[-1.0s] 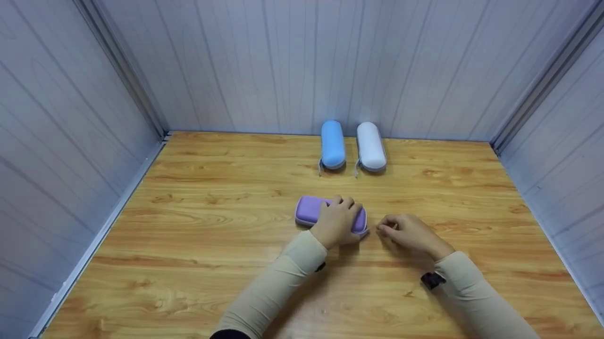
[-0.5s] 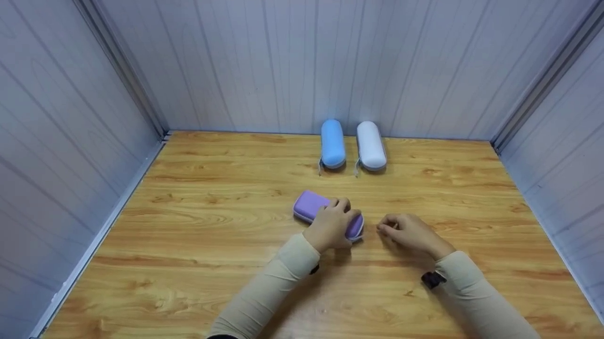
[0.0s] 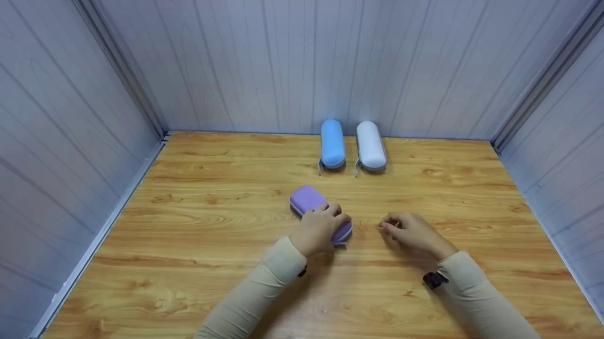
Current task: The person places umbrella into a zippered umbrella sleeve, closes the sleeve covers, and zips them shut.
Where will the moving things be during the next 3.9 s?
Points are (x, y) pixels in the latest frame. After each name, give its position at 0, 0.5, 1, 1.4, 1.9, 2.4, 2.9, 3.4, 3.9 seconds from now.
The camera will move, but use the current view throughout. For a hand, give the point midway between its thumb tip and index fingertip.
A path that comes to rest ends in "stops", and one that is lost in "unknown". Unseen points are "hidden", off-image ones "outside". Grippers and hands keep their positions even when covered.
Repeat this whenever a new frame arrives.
purple zippered umbrella case: (320, 215) (312, 210) (304, 204) (300, 201) (296, 191) (291, 172) (294, 160) (296, 151) (296, 146)
left hand: (340, 231) (323, 231) (312, 223) (302, 223) (295, 210) (291, 189) (295, 181) (299, 173) (301, 168)

